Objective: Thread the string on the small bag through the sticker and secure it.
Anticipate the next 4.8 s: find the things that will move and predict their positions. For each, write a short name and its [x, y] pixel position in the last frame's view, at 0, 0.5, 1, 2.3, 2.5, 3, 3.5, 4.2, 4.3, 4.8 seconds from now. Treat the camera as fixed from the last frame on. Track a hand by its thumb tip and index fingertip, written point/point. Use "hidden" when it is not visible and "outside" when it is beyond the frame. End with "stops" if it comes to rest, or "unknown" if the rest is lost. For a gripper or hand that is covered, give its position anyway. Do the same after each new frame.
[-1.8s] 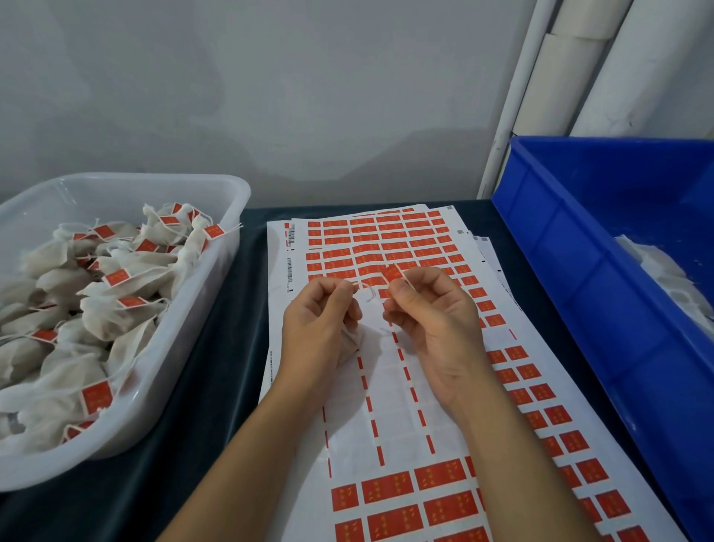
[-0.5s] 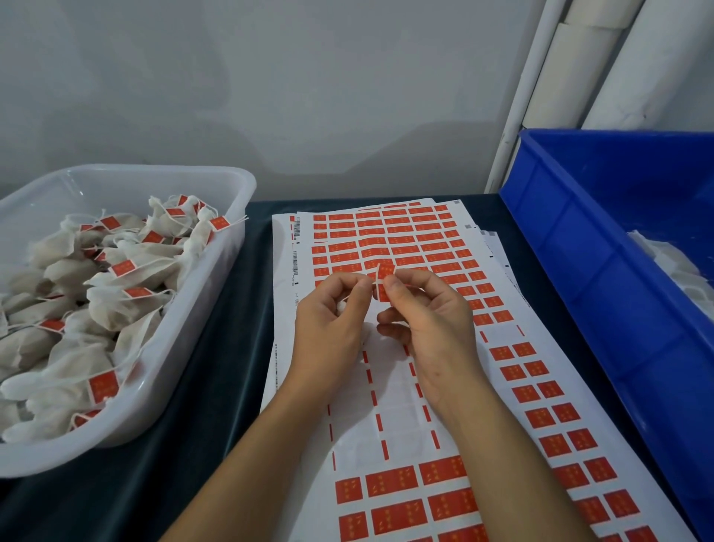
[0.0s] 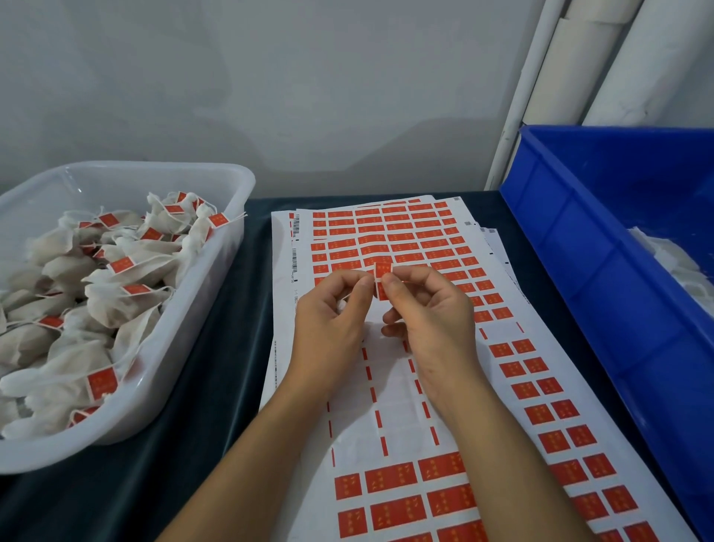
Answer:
small white drawstring bag: [347, 316] [346, 317] [343, 315] [354, 333] [355, 333] [360, 336] [356, 322] hidden hidden hidden
red sticker label: [383, 275] [379, 277] [377, 272] [366, 277] [364, 277] [378, 275] [386, 279] [381, 286] [382, 288] [389, 291]
left hand: [366, 273]/[380, 280] [364, 275]/[381, 284] [364, 273]/[377, 282] [363, 274]/[369, 286] [360, 273]/[365, 284] [369, 275]/[370, 276] [363, 280]/[366, 270] [377, 287]/[375, 278] [377, 288]/[376, 279] [379, 289]/[380, 285]
right hand: [387, 276]/[389, 270] [383, 275]/[389, 270] [385, 271]/[393, 254] [381, 277]/[375, 280] [391, 272]/[378, 277] [389, 274]/[381, 281] [394, 275]/[392, 283] [386, 287]/[384, 283] [386, 287]/[388, 283] [395, 275]/[393, 279]

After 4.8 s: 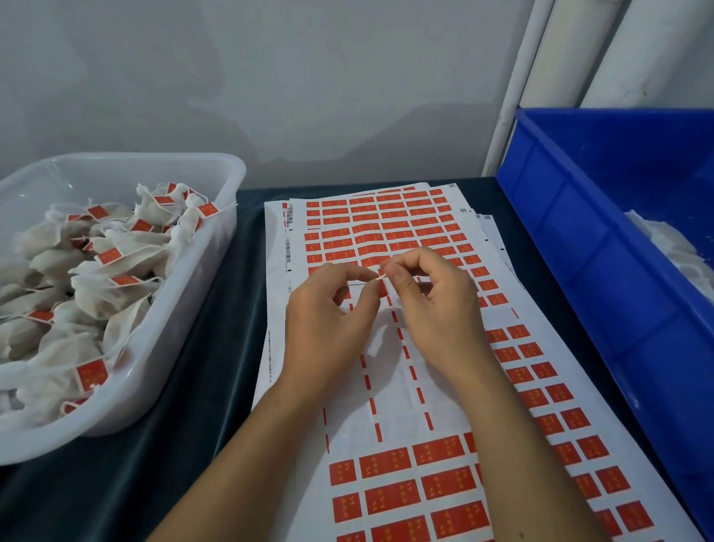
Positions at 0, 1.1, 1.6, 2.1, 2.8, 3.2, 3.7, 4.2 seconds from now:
left hand: [372, 277]/[373, 273] [369, 276]/[372, 274] [370, 276]/[372, 276] [365, 272]/[368, 275] [361, 269]/[365, 276] [361, 273]/[366, 278] [376, 277]/[378, 284] [372, 279]/[375, 288]
right hand: [387, 263]/[386, 266] [389, 264]/[385, 268] [390, 263]/[386, 268] [372, 281]/[372, 266] [366, 284]/[362, 277] [370, 282]/[368, 285] [385, 273]/[381, 282] [377, 280]/[377, 286]

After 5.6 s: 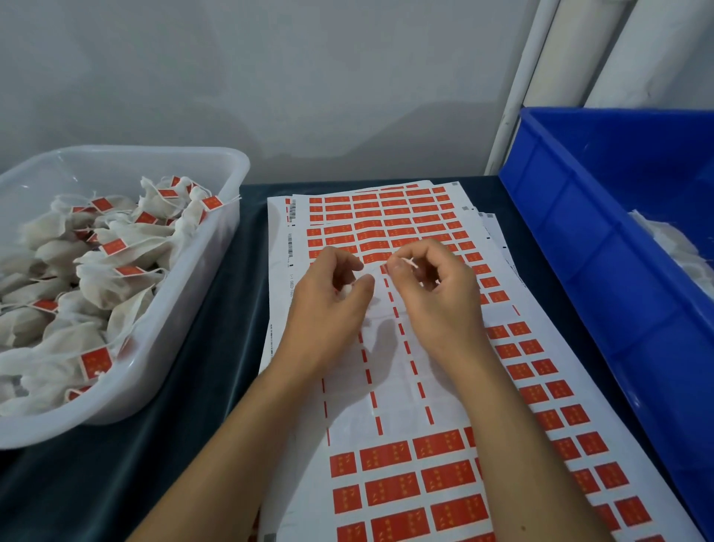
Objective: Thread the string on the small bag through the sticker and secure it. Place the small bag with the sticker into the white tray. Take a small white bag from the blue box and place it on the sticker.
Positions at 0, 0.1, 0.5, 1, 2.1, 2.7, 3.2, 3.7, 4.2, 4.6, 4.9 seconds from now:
small white drawstring bag: hidden hidden [304, 326] [112, 247] [110, 308] stops
small white drawstring bag: hidden hidden hidden hidden hidden outside outside outside outside [431, 288] [380, 304]
left hand: [370, 272]/[364, 271] [362, 276]/[357, 283] [310, 273]/[306, 278] [98, 193]/[96, 188] [409, 289]/[422, 288] [441, 325]/[433, 293] [443, 330]/[435, 296] [441, 328]/[433, 293] [444, 322]/[436, 288] [427, 291]/[409, 250] [397, 287]/[404, 279]
right hand: [393, 256]/[395, 259] [394, 255]/[396, 258] [308, 302]/[311, 295] [99, 281]/[60, 252] [412, 327]/[395, 322] [545, 157]/[536, 160] [668, 271]/[678, 273] [690, 289]/[700, 269] outside [413, 247]/[403, 240] [372, 266]/[377, 262]

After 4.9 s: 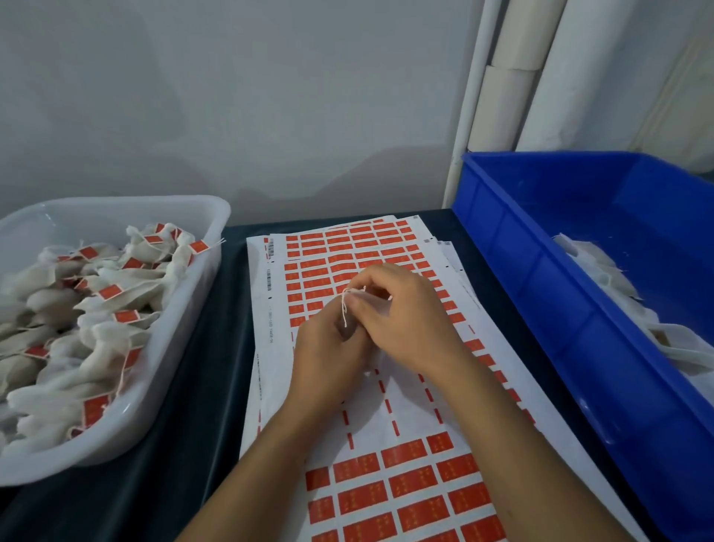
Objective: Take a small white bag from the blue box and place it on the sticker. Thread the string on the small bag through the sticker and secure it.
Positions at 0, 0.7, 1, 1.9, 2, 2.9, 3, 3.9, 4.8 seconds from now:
small white drawstring bag: [353, 324] [360, 321] [374, 319] [372, 316] [367, 317] [371, 334] [373, 333] [373, 334] [355, 310]
left hand: [369, 311]/[374, 304] [379, 312]/[386, 317] [384, 313]/[384, 338] [372, 312]/[374, 340] [368, 308]/[375, 332] [361, 306]/[388, 304] [355, 306]/[379, 302] [369, 314]/[389, 340] [351, 292]/[368, 307]
right hand: [346, 294]/[349, 291] [365, 291]/[361, 291] [391, 279]/[387, 285] [432, 262]/[418, 266] [440, 262]/[424, 266] [361, 298]/[360, 295] [363, 297]/[365, 294] [378, 286]/[374, 280] [357, 305]/[359, 303]

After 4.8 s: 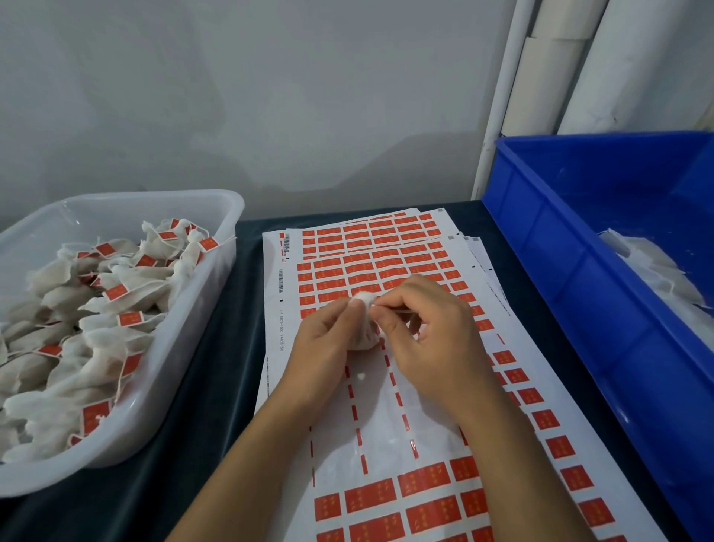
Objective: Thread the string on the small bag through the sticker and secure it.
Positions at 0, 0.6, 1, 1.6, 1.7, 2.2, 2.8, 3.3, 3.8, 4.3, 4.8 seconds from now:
small white drawstring bag: [365, 323] [375, 336] [373, 334] [369, 335] [367, 335] [382, 328] [412, 339] [354, 320] [382, 338] [379, 334] [375, 330]
left hand: [366, 295]/[385, 312] [397, 333]/[401, 350] [393, 326]/[392, 330] [375, 312]/[384, 326] [377, 310]/[383, 328] [396, 322]/[394, 341] [406, 333]/[417, 367] [354, 290]/[377, 293] [403, 329]/[406, 342] [395, 326]/[400, 340] [388, 316]/[392, 318]
right hand: [373, 311]/[375, 308] [385, 306]/[379, 309] [383, 305]/[380, 310] [375, 304]/[373, 307] [375, 302]/[373, 304] [469, 254]/[445, 265] [483, 257]/[466, 268] [419, 273]/[407, 291] [404, 278]/[398, 291] [387, 294]/[390, 298] [388, 295]/[385, 303]

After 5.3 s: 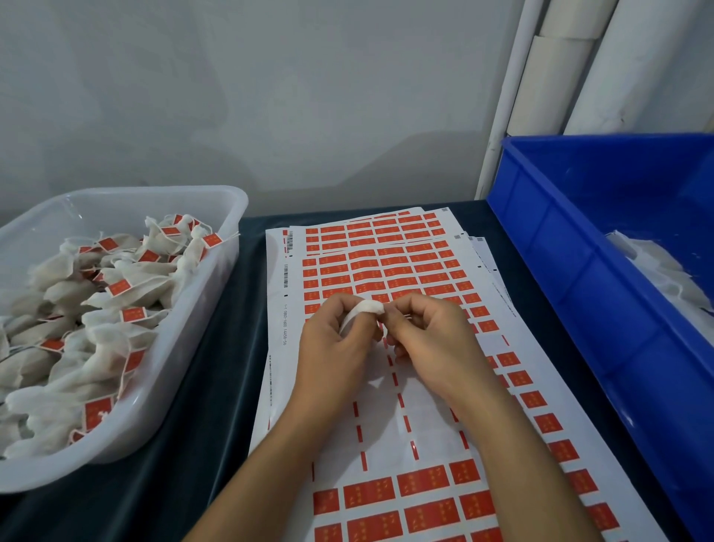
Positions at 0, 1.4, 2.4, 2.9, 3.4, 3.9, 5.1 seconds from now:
small white drawstring bag: [364, 318] [360, 318] [365, 326] [358, 320] [362, 328] [359, 330] [371, 336]
left hand: [367, 305]/[378, 310] [362, 304]/[381, 312] [371, 307]/[385, 321] [372, 303]/[385, 319] [370, 297]/[375, 293] [357, 301]/[372, 305] [372, 311]/[393, 314]
right hand: [382, 305]/[376, 313] [368, 316]/[370, 300] [373, 322]/[381, 311] [375, 308]/[386, 307] [396, 291]/[396, 297] [402, 287]/[398, 291] [403, 294]/[406, 296]

